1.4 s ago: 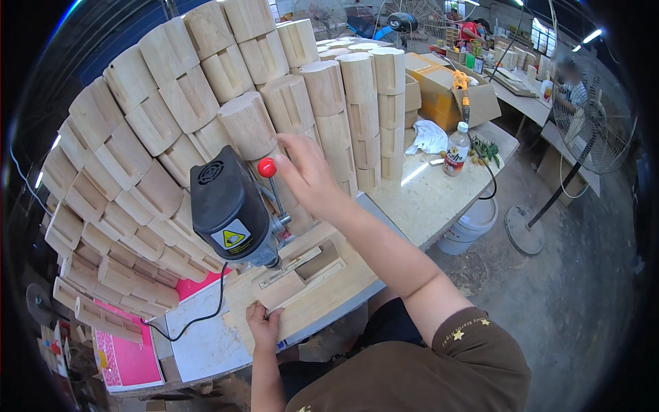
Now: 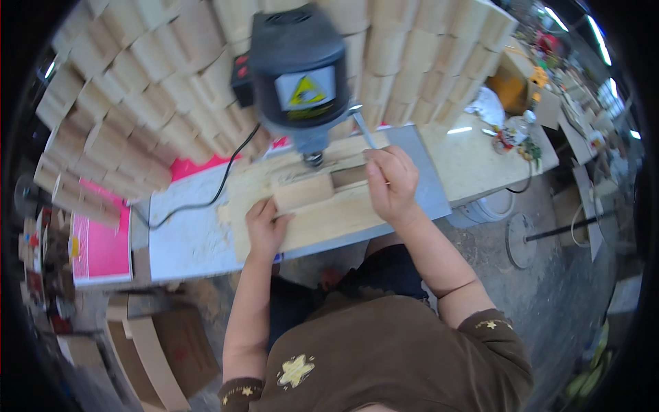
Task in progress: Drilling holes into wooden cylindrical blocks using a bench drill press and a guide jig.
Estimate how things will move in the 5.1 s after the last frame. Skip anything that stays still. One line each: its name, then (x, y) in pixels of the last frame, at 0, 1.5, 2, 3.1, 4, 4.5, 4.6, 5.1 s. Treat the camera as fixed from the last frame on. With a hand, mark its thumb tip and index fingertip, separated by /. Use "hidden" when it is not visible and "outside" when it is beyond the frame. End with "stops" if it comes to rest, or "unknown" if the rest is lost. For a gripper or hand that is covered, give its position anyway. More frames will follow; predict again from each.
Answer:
drill press feed lever with red knob: (367, 134) (361, 139) (349, 63) (379, 37) (379, 37) (379, 37) (379, 37) (375, 80)
wooden guide jig: (343, 179) (343, 180) (354, 173) (339, 232) (361, 210) (348, 175) stops
slotted wooden cylinder block: (303, 190) (322, 186) (316, 185) (257, 258) (324, 217) (313, 181) stops
left hand: (289, 217)/(280, 199) (311, 213)/(300, 192) (306, 212)/(295, 195) (238, 260)/(239, 267) (314, 250)/(297, 228) (299, 216)/(286, 190) stops
right hand: (366, 159)/(367, 152) (358, 174)/(358, 161) (339, 37)/(353, 48) (379, 218)/(377, 204) (380, 208)/(377, 189) (361, 173)/(360, 151) (359, 171)/(357, 150) (370, 26)/(362, 21)

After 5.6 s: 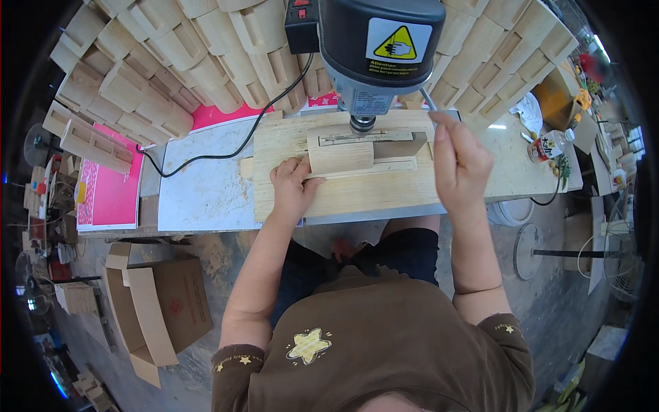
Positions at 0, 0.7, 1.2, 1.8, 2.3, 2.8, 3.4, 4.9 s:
drill press feed lever with red knob: (429, 102) (437, 82) (439, 73) (418, 109) (422, 56) (450, 17) stops
wooden guide jig: (386, 150) (388, 150) (403, 148) (390, 152) (400, 145) (399, 158) (362, 210) (366, 204)
slotted wooden cylinder block: (341, 150) (341, 151) (361, 148) (359, 147) (351, 147) (357, 159) (279, 217) (130, 172)
left hand: (320, 182)/(314, 157) (322, 179)/(318, 160) (339, 178)/(334, 153) (337, 176)/(332, 155) (338, 177)/(332, 157) (340, 183)/(332, 168) (249, 217)/(252, 227) (147, 190)/(123, 191)
right hand: (439, 129)/(434, 120) (451, 70)/(452, 81) (453, 45)/(451, 56) (408, 141)/(407, 134) outside/(425, 3) (412, 157)/(410, 140) (395, 197)/(397, 180) (409, 199)/(412, 181)

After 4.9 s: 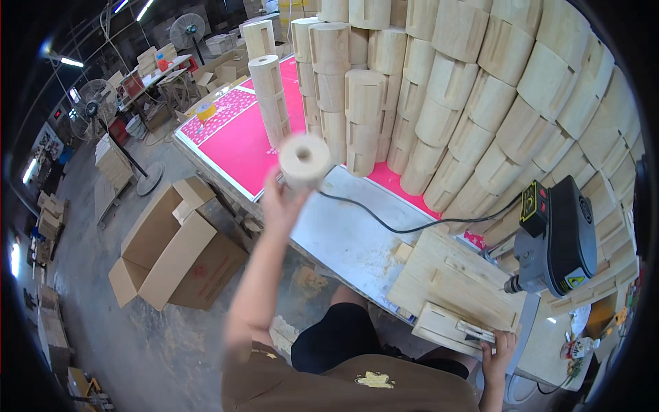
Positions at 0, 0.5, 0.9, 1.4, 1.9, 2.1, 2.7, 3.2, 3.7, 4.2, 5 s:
wooden guide jig: (455, 332) (460, 332) (462, 331) (459, 327) (456, 327) (454, 327) (454, 329) (453, 330) (452, 330) (466, 331) (477, 334)
slotted wooden cylinder block: (304, 162) (256, 40) stops
slotted wooden cylinder block: hidden hidden hidden outside outside outside outside outside (452, 137) (426, 309) (450, 317)
left hand: (308, 192)/(284, 169) (262, 50)/(239, 48) (263, 53)/(240, 52) (264, 53)/(242, 51) (301, 4)/outside outside outside outside (437, 111)/(427, 82) (444, 307)/(441, 291) (452, 266)/(452, 269)

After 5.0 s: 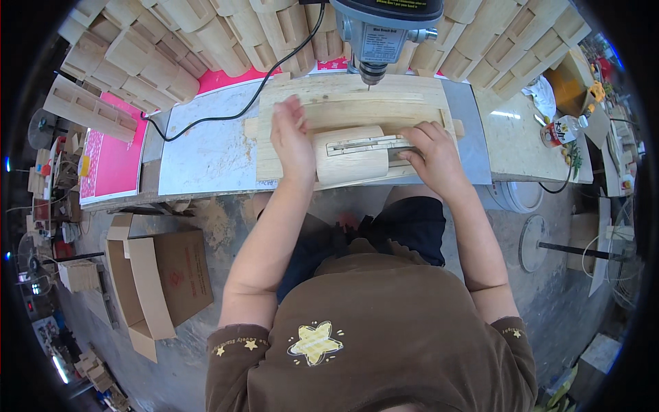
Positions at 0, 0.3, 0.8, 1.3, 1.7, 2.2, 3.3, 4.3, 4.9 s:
drill press feed lever with red knob: outside outside outside (451, 16) (443, 51) (434, 72) (433, 74) (438, 1) hidden
wooden guide jig: (394, 157) (408, 145) (392, 111) (398, 116) (397, 116) (394, 117) (408, 117) (412, 108) (383, 140)
slotted wooden cylinder block: (351, 156) (370, 141) (352, 112) (350, 114) (349, 115) (349, 115) (371, 116) (371, 111) (278, 141)
left hand: (294, 105)/(311, 108) (349, 165)/(337, 145) (337, 142)/(323, 114) (334, 143)/(324, 120) (330, 140)/(324, 124) (330, 139)/(323, 124) (354, 143)/(342, 117) (359, 134)/(348, 116) (260, 145)/(259, 148)
right hand: (403, 157)/(403, 137) (421, 144)/(425, 125) (403, 111)/(405, 89) outside (455, 67)/(457, 73) (424, 97)/(424, 91) (431, 103)/(429, 95) (414, 88)/(416, 67) (419, 131)/(419, 114)

